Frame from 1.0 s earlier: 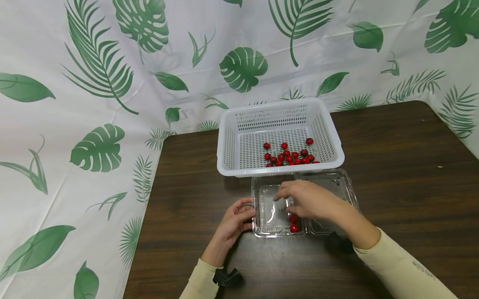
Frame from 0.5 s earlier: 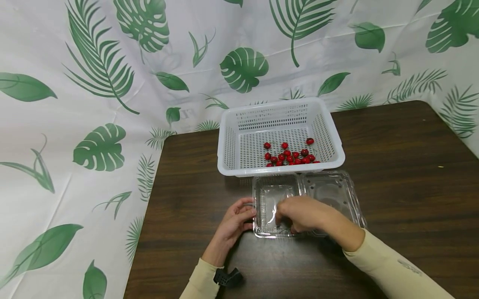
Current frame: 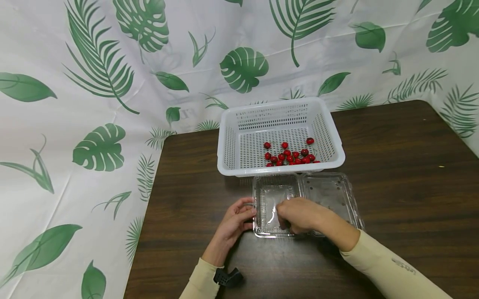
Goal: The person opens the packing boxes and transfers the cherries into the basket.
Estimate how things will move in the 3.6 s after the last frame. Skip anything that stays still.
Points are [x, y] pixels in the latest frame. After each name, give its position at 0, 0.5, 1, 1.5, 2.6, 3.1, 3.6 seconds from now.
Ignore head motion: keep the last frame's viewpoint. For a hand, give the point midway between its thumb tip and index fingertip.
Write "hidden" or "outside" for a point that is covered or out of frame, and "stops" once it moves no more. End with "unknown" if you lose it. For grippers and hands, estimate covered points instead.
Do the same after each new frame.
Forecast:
right hand: [292, 226] [285, 221] [279, 215] [277, 210] [284, 167] [297, 157] [298, 158]

